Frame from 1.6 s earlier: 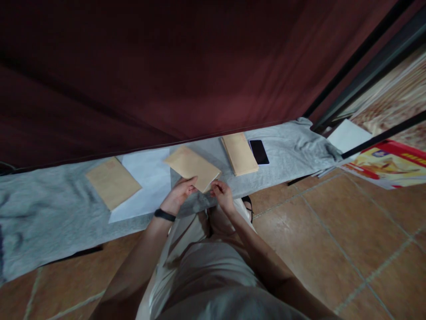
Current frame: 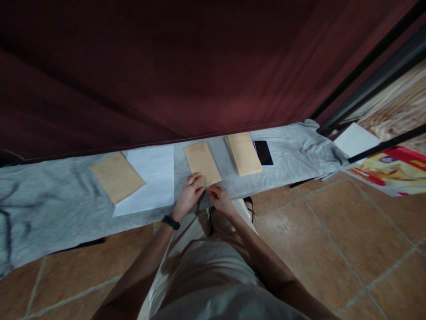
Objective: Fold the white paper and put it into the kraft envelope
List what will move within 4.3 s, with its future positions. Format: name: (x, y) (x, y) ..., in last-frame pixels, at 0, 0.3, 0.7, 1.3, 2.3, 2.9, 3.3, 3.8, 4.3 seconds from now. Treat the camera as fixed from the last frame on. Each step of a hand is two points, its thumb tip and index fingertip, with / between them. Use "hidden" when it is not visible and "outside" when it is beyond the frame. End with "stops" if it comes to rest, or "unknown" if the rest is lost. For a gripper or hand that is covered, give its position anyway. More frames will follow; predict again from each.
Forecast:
left hand: (205, 189)/(203, 178) (206, 189)/(204, 180) (204, 188)/(205, 181) (202, 188)/(204, 182) (204, 160)/(203, 151) (205, 154)/(206, 146) (209, 161)/(211, 152) (213, 171)/(216, 161) (213, 181)/(218, 171)
right hand: (211, 194)/(204, 191) (222, 189)/(215, 185) (222, 182)/(216, 178) (222, 181)/(216, 177) (214, 184)/(209, 176) (213, 184)/(208, 175) (213, 184)/(209, 176) (215, 184)/(210, 177) (217, 184)/(214, 183)

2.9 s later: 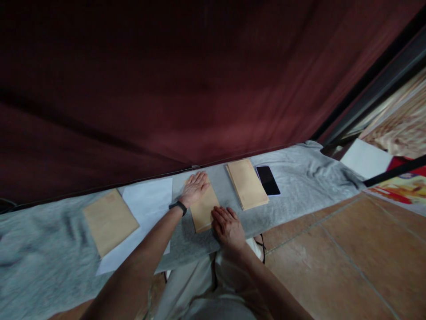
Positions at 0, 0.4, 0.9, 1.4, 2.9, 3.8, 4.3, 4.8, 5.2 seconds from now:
left hand: (207, 185)/(207, 176) (211, 193)/(212, 182) (215, 205)/(218, 193) (215, 217)/(221, 204) (204, 187)/(201, 178) (211, 206)/(210, 193) (214, 215)/(215, 202) (217, 224)/(220, 209) (218, 226)/(221, 212)
right hand: (216, 222)/(210, 212) (216, 222)/(211, 213) (218, 223)/(212, 214) (221, 222)/(217, 221) (220, 223)/(216, 218) stops

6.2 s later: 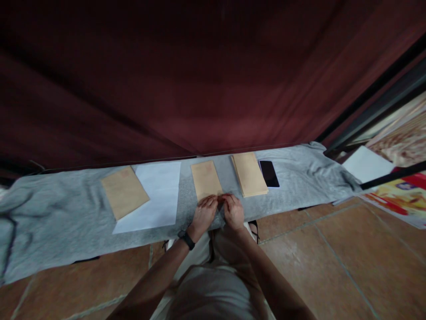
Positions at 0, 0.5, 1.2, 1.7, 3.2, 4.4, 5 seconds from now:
left hand: (216, 205)/(220, 203) (213, 199)/(215, 200) (217, 203)/(221, 201) (213, 202)/(202, 191) (215, 212)/(218, 202) (209, 221)/(213, 210) (209, 222)/(210, 205)
right hand: (226, 201)/(220, 198) (222, 197)/(217, 194) (222, 196)/(216, 195) (221, 198)/(216, 199) (219, 215)/(215, 203) (195, 210)/(193, 199) (202, 213)/(202, 199)

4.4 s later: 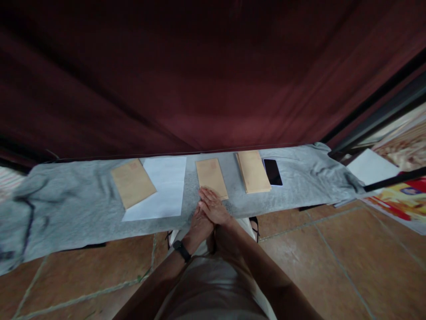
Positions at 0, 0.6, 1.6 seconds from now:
right hand: (200, 204)/(198, 193) (206, 206)/(207, 193) (221, 206)/(223, 192)

